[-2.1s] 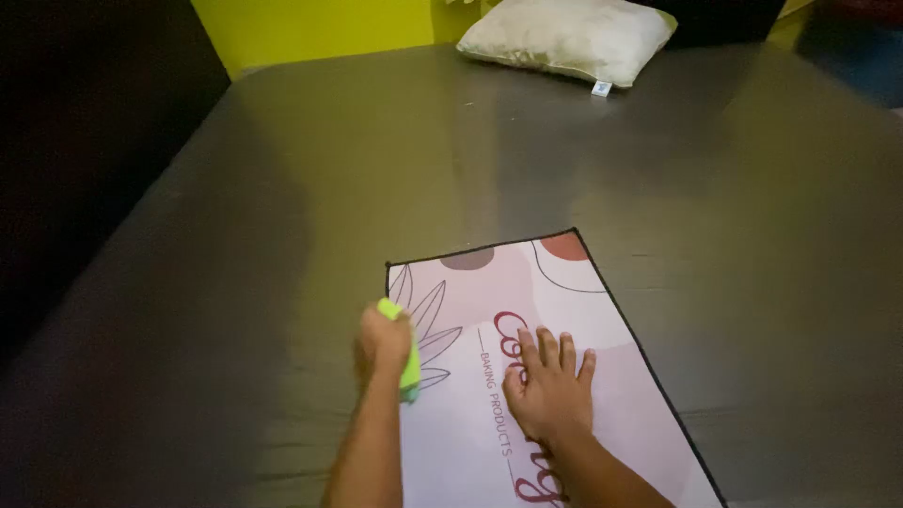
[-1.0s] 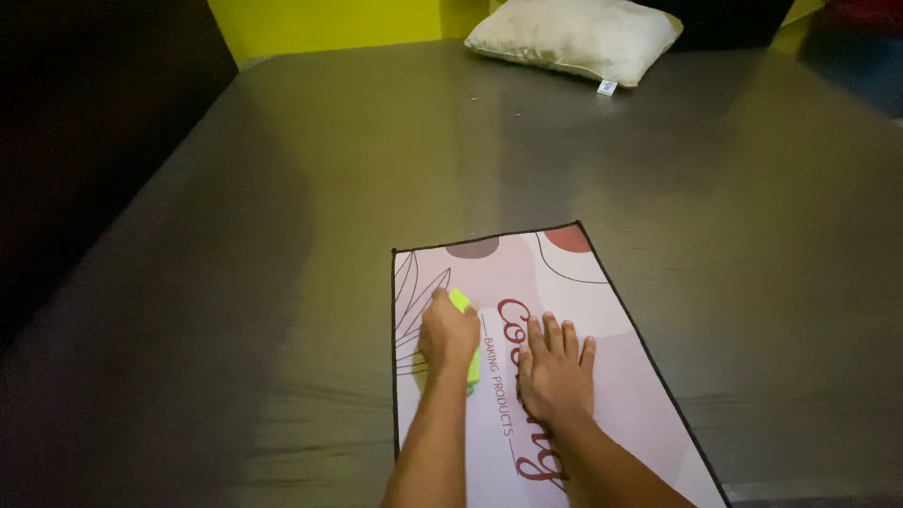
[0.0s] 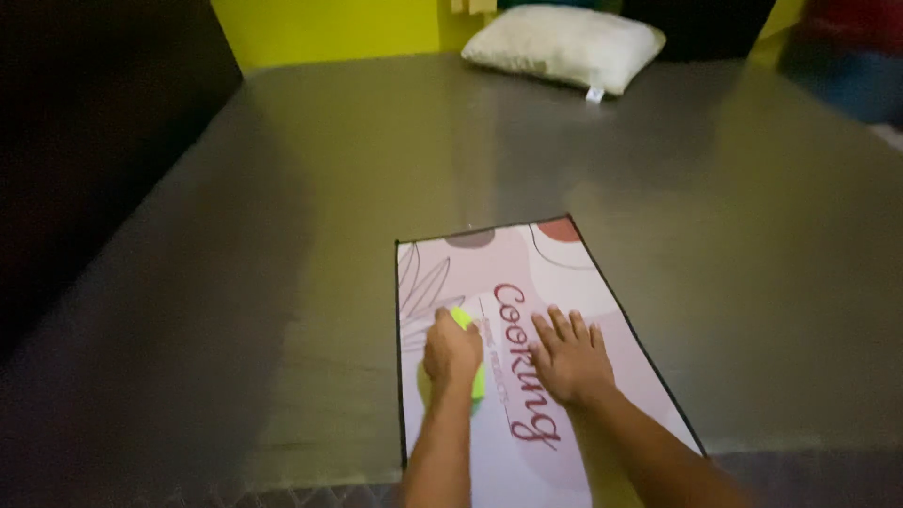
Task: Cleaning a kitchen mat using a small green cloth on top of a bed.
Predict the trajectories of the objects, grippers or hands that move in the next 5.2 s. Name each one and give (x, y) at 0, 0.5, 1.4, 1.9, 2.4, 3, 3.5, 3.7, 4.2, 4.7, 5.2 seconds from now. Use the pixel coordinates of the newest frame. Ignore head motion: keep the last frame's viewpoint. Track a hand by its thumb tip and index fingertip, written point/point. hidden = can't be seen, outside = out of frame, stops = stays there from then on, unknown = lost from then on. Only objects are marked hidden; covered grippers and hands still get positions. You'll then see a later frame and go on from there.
small lime-green scrub brush: (471, 353) (457, 350) (453, 368) (472, 340) (498, 352) (469, 330) (583, 293) (513, 298) (580, 280) (497, 288) (575, 266)
left hand: (473, 326)/(448, 320) (464, 318)/(445, 316) (443, 329)/(425, 332) (472, 317)/(467, 338) (459, 374)/(437, 345) (460, 378)/(446, 342) (484, 342)/(464, 325) (482, 339)/(458, 316) stops
right hand: (534, 345)/(538, 315) (537, 351)/(541, 321) (503, 342)/(503, 332) (475, 369)/(484, 341) (495, 377)/(517, 355) (466, 352)/(481, 320) (566, 305)/(597, 285) (508, 311)/(523, 272) (584, 291)/(593, 261) (491, 308)/(504, 267) (563, 285)/(585, 247)

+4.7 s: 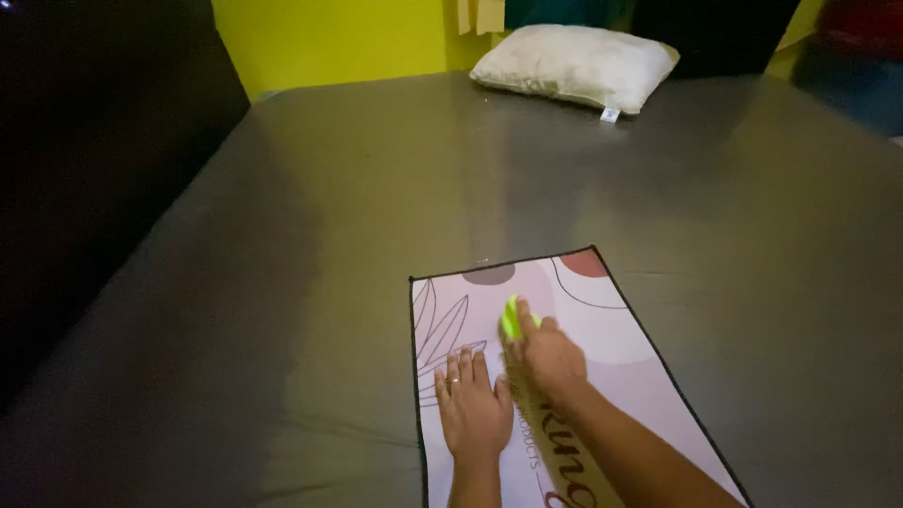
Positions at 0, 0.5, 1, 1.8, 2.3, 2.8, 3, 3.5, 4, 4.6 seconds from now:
small lime-green scrub brush: (515, 322) (597, 295) (585, 311) (560, 300) (523, 308) (614, 274) (532, 281) (600, 257) (499, 301) (571, 282)
right hand: (510, 345)/(522, 299) (585, 316)/(607, 274) (584, 333)/(599, 287) (552, 322)/(569, 279) (527, 326)/(538, 279) (617, 289)/(618, 253) (539, 307)/(544, 263) (580, 273)/(596, 241) (499, 322)/(501, 279) (569, 298)/(586, 260)

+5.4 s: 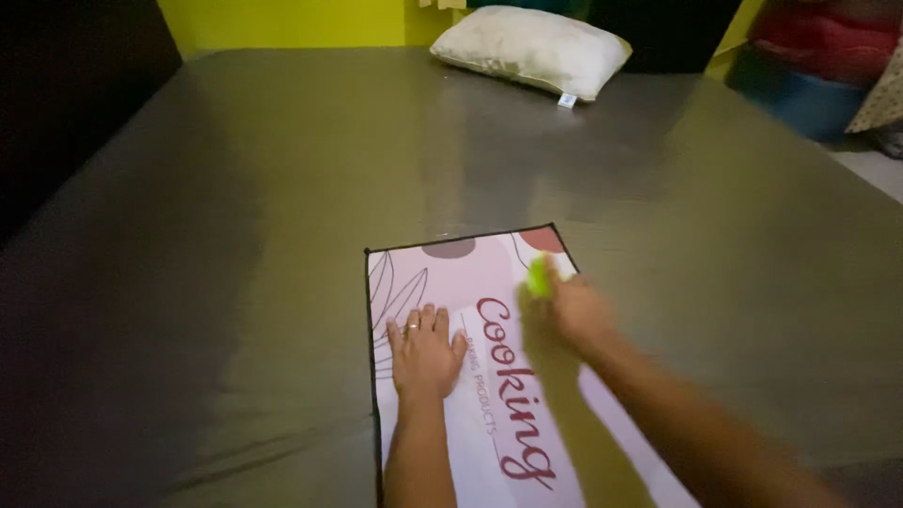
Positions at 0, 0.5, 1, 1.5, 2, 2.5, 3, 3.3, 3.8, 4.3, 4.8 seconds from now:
small lime-green scrub brush: (540, 278) (531, 305) (486, 313) (519, 300) (589, 293) (511, 309) (513, 305) (532, 312) (507, 321) (545, 303) (600, 312)
left hand: (460, 334)/(441, 306) (458, 354)/(457, 350) (472, 372)/(463, 348) (474, 378)/(459, 349) (477, 375)/(462, 345) (478, 375)/(464, 345) (480, 377)/(463, 348) (480, 378)/(466, 346) (481, 374)/(468, 342) (476, 370)/(464, 348) (476, 370)/(466, 353)
right hand: (542, 302)/(551, 255) (533, 325)/(540, 280) (486, 333)/(494, 287) (512, 319)/(532, 276) (590, 288)/(581, 309) (513, 334)/(520, 285) (509, 323)/(524, 280) (526, 333)/(537, 288) (509, 343)/(510, 292) (536, 323)/(553, 282) (590, 328)/(598, 288)

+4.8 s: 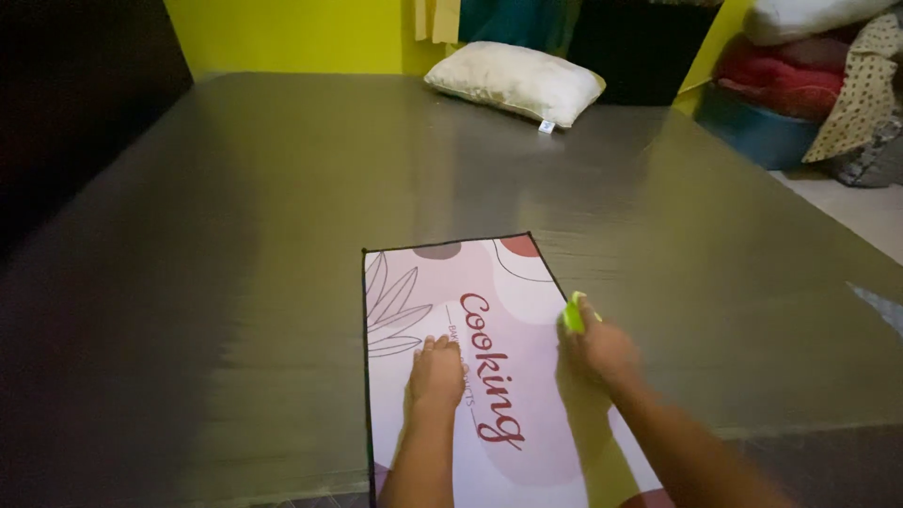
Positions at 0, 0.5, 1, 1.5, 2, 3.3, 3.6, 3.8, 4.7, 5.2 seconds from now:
small lime-green scrub brush: (577, 315) (497, 320) (554, 313) (557, 316) (517, 328) (544, 312) (497, 336) (543, 317) (550, 285) (513, 305)
left hand: (463, 367)/(453, 351) (477, 366)/(451, 332) (481, 360)/(452, 326) (480, 358)/(452, 324) (456, 370)/(457, 370) (447, 367)/(448, 369) (446, 374)/(450, 373) (449, 371)/(451, 374) (439, 333)/(439, 330) (435, 344)/(433, 342)
right hand: (569, 329)/(575, 293) (495, 338)/(503, 296) (550, 335)/(566, 293) (553, 339)/(563, 298) (515, 351)/(519, 305) (536, 331)/(550, 291) (497, 358)/(504, 312) (542, 337)/(550, 296) (542, 303)/(549, 267) (508, 323)/(512, 282)

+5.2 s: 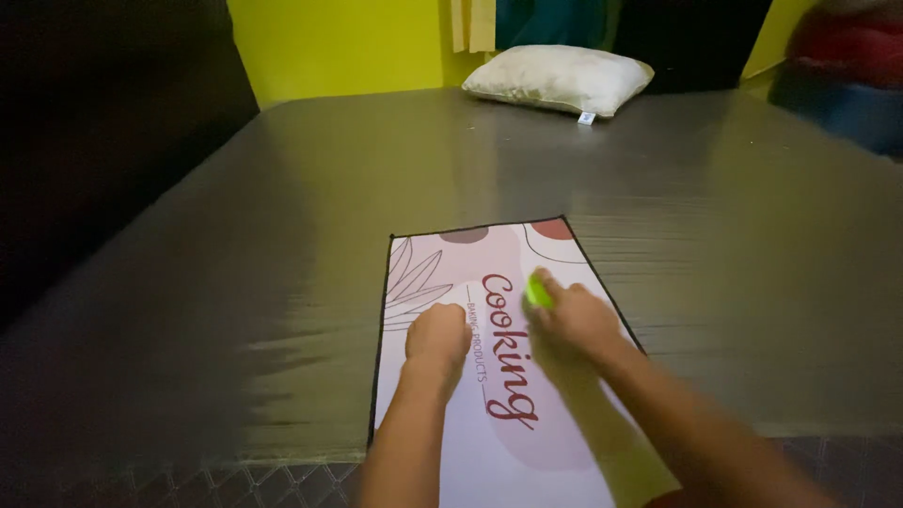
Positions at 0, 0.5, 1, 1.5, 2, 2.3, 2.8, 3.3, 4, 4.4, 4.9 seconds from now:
small lime-green scrub brush: (540, 292) (507, 299) (547, 300) (594, 307) (516, 316) (613, 303) (529, 321) (614, 293) (609, 295) (504, 311) (628, 294)
left hand: (457, 330)/(456, 330) (454, 345)/(458, 344) (453, 351)/(455, 355) (459, 330)/(455, 330) (460, 355)/(451, 355) (456, 356)/(454, 359) (477, 360)/(459, 342) (472, 358)/(457, 348) (485, 356)/(468, 323) stops
right hand: (535, 310)/(540, 268) (500, 320)/(506, 274) (549, 310)/(560, 299) (579, 326)/(589, 286) (513, 338)/(518, 292) (593, 319)/(612, 283) (518, 340)/(531, 296) (608, 310)/(619, 290) (591, 311)/(607, 275) (500, 329)/(506, 283) (612, 304)/(625, 276)

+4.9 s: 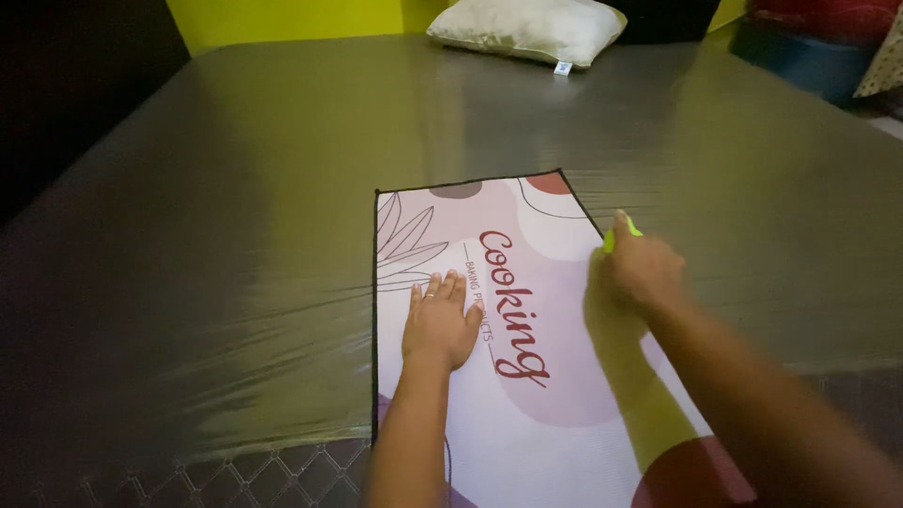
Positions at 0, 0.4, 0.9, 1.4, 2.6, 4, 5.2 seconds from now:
small lime-green scrub brush: (619, 237) (529, 244) (530, 230) (619, 234) (499, 266) (489, 216) (587, 195)
left hand: (478, 305)/(458, 274) (479, 305)/(459, 273) (480, 299)/(464, 294) (472, 309)/(464, 307) (469, 299)/(467, 277) (462, 281)/(452, 267) (466, 283)/(448, 252)
right hand: (604, 248)/(617, 219) (519, 263)/(528, 219) (527, 252)/(533, 208) (604, 243)/(615, 225) (497, 286)/(504, 238) (489, 234)/(498, 193) (570, 214)/(586, 179)

